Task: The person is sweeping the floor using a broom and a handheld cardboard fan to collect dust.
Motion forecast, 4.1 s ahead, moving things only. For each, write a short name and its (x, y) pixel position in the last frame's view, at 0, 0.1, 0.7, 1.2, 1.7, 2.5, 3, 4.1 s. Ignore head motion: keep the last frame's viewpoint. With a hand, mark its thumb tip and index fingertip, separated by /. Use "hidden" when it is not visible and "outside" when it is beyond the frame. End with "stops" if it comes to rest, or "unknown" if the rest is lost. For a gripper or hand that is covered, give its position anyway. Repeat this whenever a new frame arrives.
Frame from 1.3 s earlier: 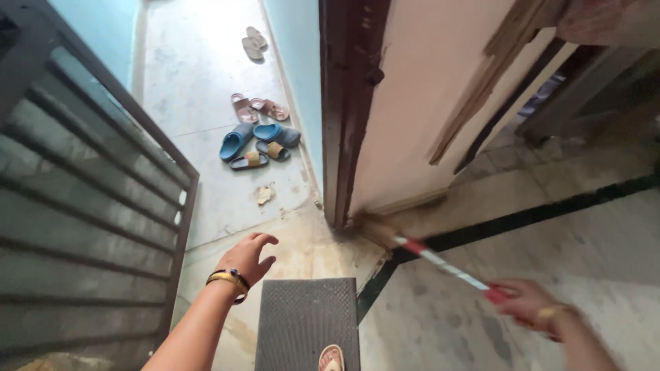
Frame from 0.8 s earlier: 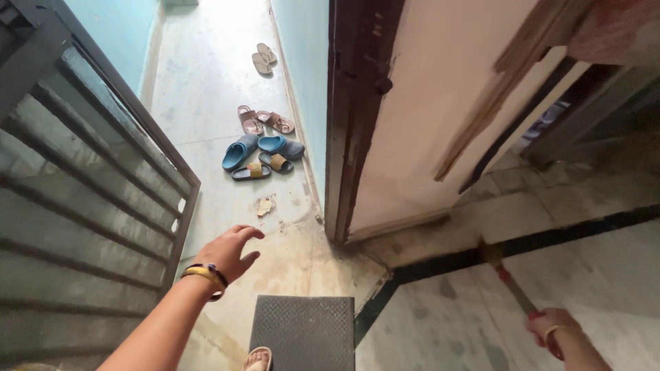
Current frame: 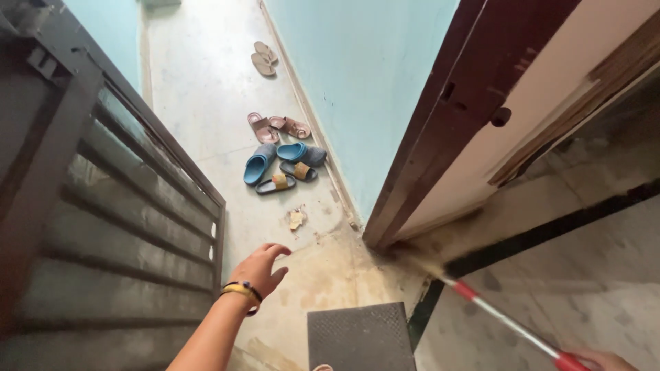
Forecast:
broom with red and silver handle: (472, 296) (463, 298) (410, 310) (452, 325) (342, 289) (350, 328) outside (233, 230)
left hand: (285, 269)/(286, 253) (290, 258)/(293, 243) (296, 255)/(300, 238) (320, 240)/(325, 226) (308, 223)/(318, 212) (284, 243)/(294, 231) (288, 229)/(299, 220) (226, 172)/(234, 164)

